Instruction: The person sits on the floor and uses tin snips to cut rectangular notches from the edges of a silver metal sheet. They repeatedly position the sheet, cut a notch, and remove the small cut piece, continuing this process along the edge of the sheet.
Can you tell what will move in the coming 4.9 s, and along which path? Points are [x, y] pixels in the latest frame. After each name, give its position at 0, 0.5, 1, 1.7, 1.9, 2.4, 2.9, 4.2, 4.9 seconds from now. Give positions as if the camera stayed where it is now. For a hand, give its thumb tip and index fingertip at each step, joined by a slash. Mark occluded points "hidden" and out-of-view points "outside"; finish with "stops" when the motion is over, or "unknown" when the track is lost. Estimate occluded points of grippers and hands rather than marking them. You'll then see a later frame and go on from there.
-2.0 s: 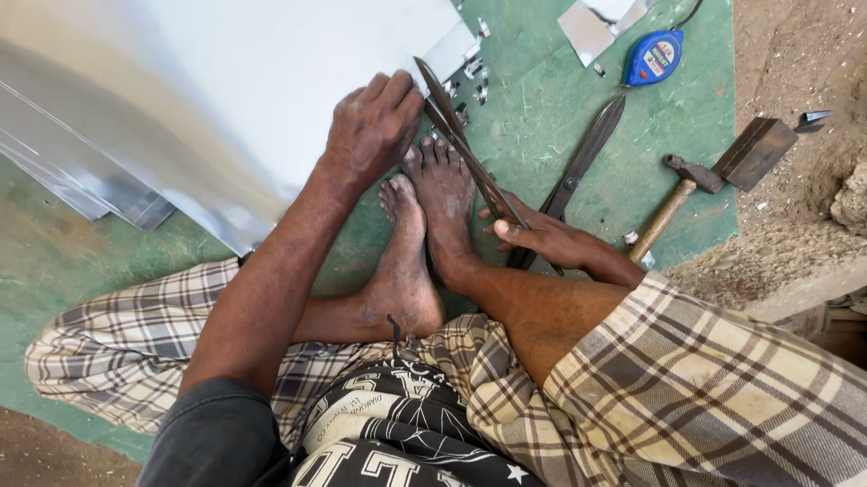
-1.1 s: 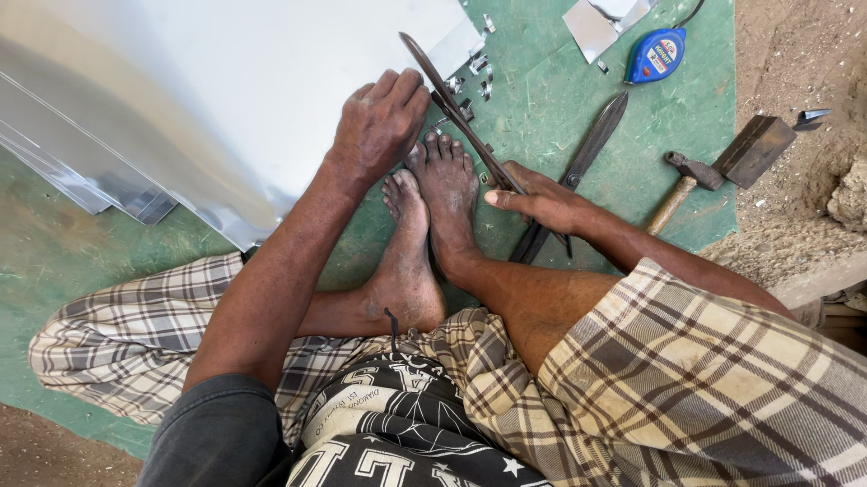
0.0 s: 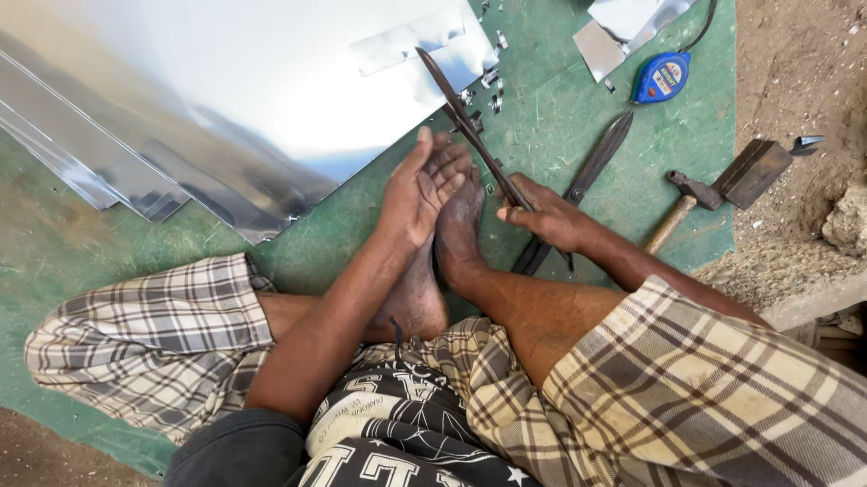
long dark tin snips: [474, 138] [472, 185] [405, 179] [405, 181] [408, 180] [405, 180] [423, 170] [509, 91] [510, 103]
large silver metal sheet: [264, 88] [250, 107] [196, 142] [154, 148] [150, 149] [168, 155] [204, 138] [277, 64] [269, 72]
left hand: [423, 133]/[451, 133] [369, 137]/[395, 129] [291, 159]/[322, 156] [274, 165]/[317, 172] [274, 168]/[318, 171] [283, 175]/[318, 170] [317, 162]/[336, 152] [451, 61]/[484, 71] [448, 68]/[471, 72]
right hand: [500, 214]/[500, 194] [505, 259]/[492, 211] [451, 232]/[457, 183] [433, 222]/[467, 203] [436, 220]/[468, 189] [448, 232]/[445, 189] [472, 222]/[471, 187] [494, 173]/[497, 138] [495, 184]/[493, 158]

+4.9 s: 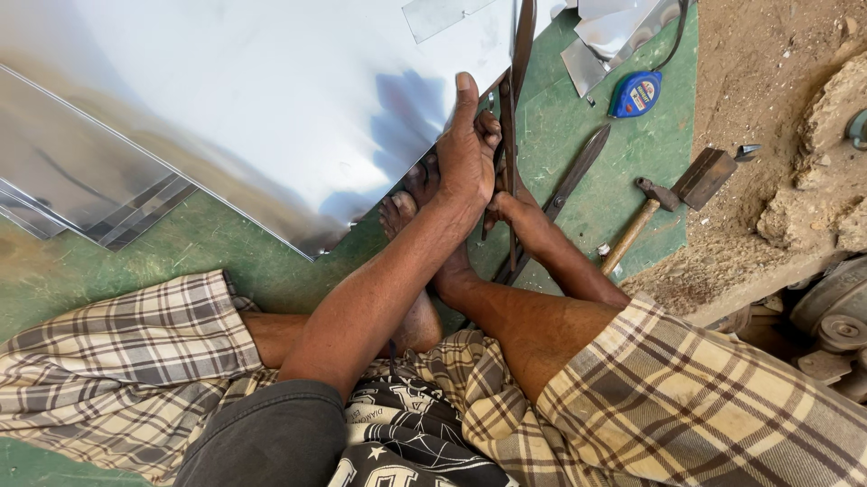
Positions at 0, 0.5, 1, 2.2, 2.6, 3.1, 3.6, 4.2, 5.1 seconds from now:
long dark tin snips: [511, 119] [513, 125] [488, 218] [262, 241] [257, 249] [255, 252] [281, 233] [295, 220] [322, 272]
large silver metal sheet: [278, 88] [282, 96] [212, 122] [134, 162] [149, 173] [175, 179] [191, 174] [178, 176] [121, 202]
left hand: [463, 89]/[473, 87] [460, 91]/[482, 95] [338, 144]/[351, 138] [182, 195]/[218, 206] [181, 197]/[219, 206] [186, 199]/[219, 211] [182, 201]/[222, 207] [180, 197]/[227, 205] [241, 208]/[282, 209]
right hand: [498, 198]/[490, 170] [490, 200]/[487, 156] [408, 188]/[416, 160] [420, 211]/[407, 176] [419, 220]/[408, 176] [411, 224]/[410, 177] [412, 209]/[442, 166] [419, 200]/[441, 164] [427, 270]/[435, 223]

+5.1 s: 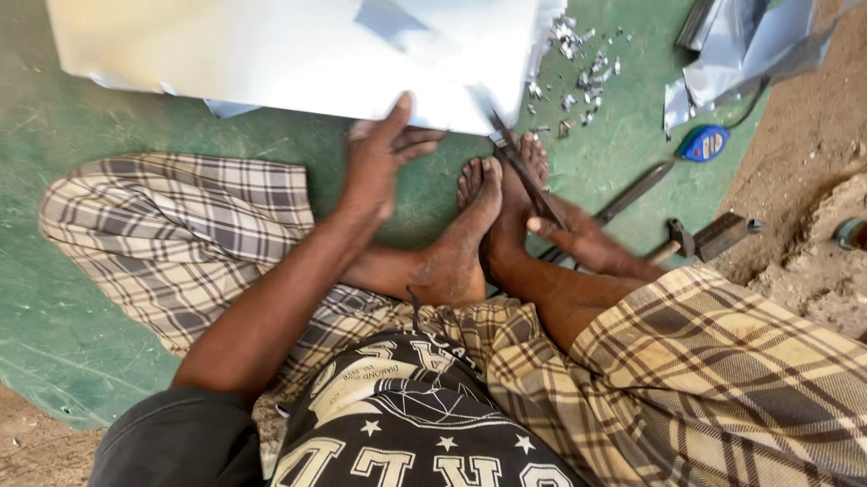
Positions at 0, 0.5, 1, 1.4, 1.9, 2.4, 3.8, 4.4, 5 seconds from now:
long dark tin snips: [518, 162] [626, 171] [627, 192] stops
large silver metal sheet: [298, 54] [468, 49] [488, 32] [497, 47] [491, 57] [494, 56] [480, 69] [464, 77] [472, 83]
small rectangular metal template strip: [404, 30] [404, 30] [404, 30] [404, 30] [404, 30] [404, 30] [404, 30] [502, 129] [416, 209]
left hand: [405, 101]/[420, 121] [569, 105]/[575, 111] [574, 117]/[583, 126] [580, 128]/[586, 136] [581, 130]/[583, 140] [580, 134]/[585, 149] [569, 154]/[569, 166] [494, 161]/[496, 130] [413, 214]/[417, 207]
right hand: [523, 221]/[527, 188] [597, 222]/[570, 215] [635, 169]/[627, 151] [665, 136]/[653, 132] [660, 132]/[646, 123] [627, 140]/[610, 145] [593, 134]/[588, 130] [569, 148]/[570, 150] [580, 156]/[578, 155]

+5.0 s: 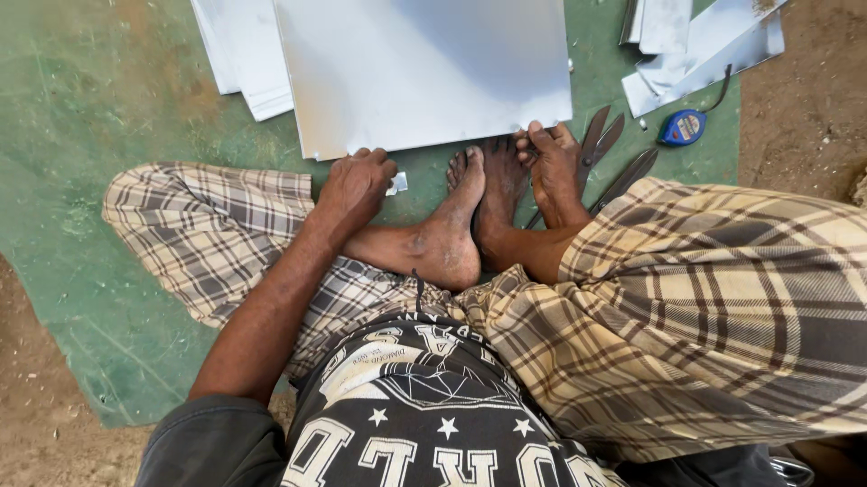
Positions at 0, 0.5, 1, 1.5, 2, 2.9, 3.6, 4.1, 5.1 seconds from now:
large silver metal sheet: [427, 70] [419, 46] [420, 38] [421, 30] [414, 46] [418, 49] [415, 45] [414, 45] [424, 35]
left hand: [383, 181]/[387, 175] [418, 132]/[433, 108] unknown
right hand: [535, 125]/[535, 126] [535, 134]/[532, 131] [541, 108]/[530, 104] [534, 98]/[529, 102] [546, 104]/[562, 79] [548, 94]/[562, 77] [546, 90]/[557, 75] [548, 96]/[557, 82] [564, 77]/[570, 63]

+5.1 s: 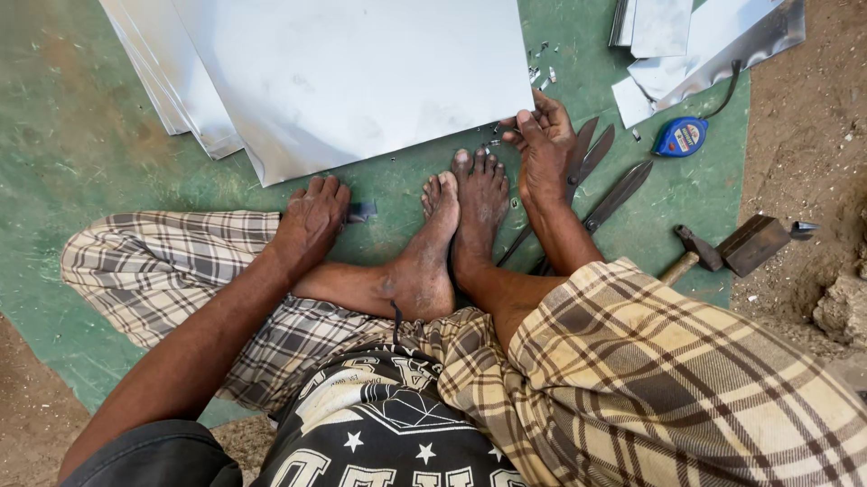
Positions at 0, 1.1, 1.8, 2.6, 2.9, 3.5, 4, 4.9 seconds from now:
long dark tin snips: [570, 181] [570, 181] [570, 181] [570, 181] [569, 200] [565, 130] [565, 111] [553, 121]
large silver metal sheet: [366, 74] [333, 41] [333, 38] [367, 32] [374, 24] [360, 42] [364, 47] [363, 23]
small rectangular metal template strip: [345, 214] [492, 96] [501, 94] [545, 65] stops
left hand: [334, 226]/[340, 198] [453, 130]/[476, 102] [452, 130]/[480, 95] [506, 95]/[518, 81] stops
right hand: [521, 112]/[530, 93] [520, 104]/[537, 84] [524, 102]/[539, 87] [540, 255]/[567, 256] [528, 273]/[528, 264] [550, 206]/[553, 181] [556, 186]/[549, 162] [524, 181]/[521, 192]

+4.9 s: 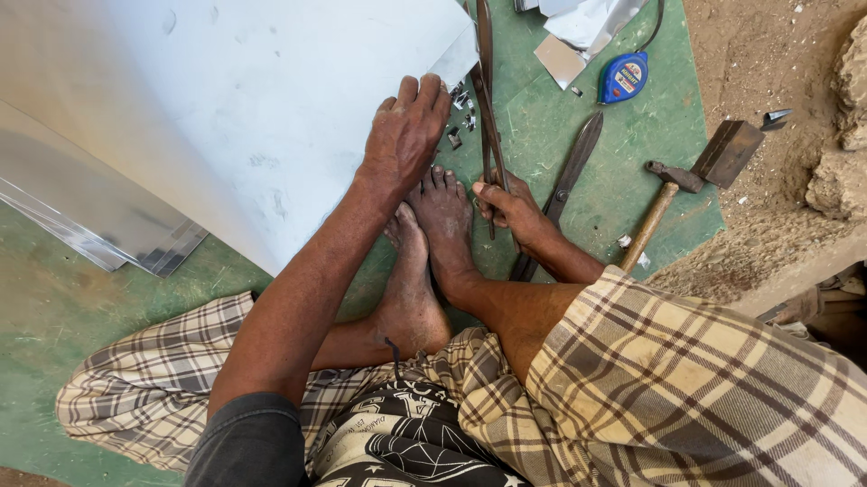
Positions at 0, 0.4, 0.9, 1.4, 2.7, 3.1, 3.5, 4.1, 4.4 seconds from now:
long dark tin snips: [486, 111] [495, 131] [475, 155] [468, 155] stops
large silver metal sheet: [251, 95] [262, 84] [268, 116] [270, 134] stops
small rectangular metal template strip: [455, 60] [459, 70] [450, 87] [451, 86] [449, 83] [448, 85] [447, 84] [374, 66] [351, 62]
left hand: [428, 111]/[434, 95] [427, 123]/[437, 93] [408, 135]/[416, 115] [408, 138]/[417, 113] [406, 137]/[417, 113] [405, 136]/[415, 114] [414, 157]/[412, 118] [379, 89]/[375, 57] [426, 136]/[442, 138]
right hand: [478, 185]/[480, 191] [500, 210]/[492, 187] [501, 214]/[486, 189] [492, 216]/[480, 185] [499, 197]/[480, 204] [489, 217]/[489, 210] [488, 214]/[486, 193] [498, 208]/[486, 184] [491, 217]/[489, 206]

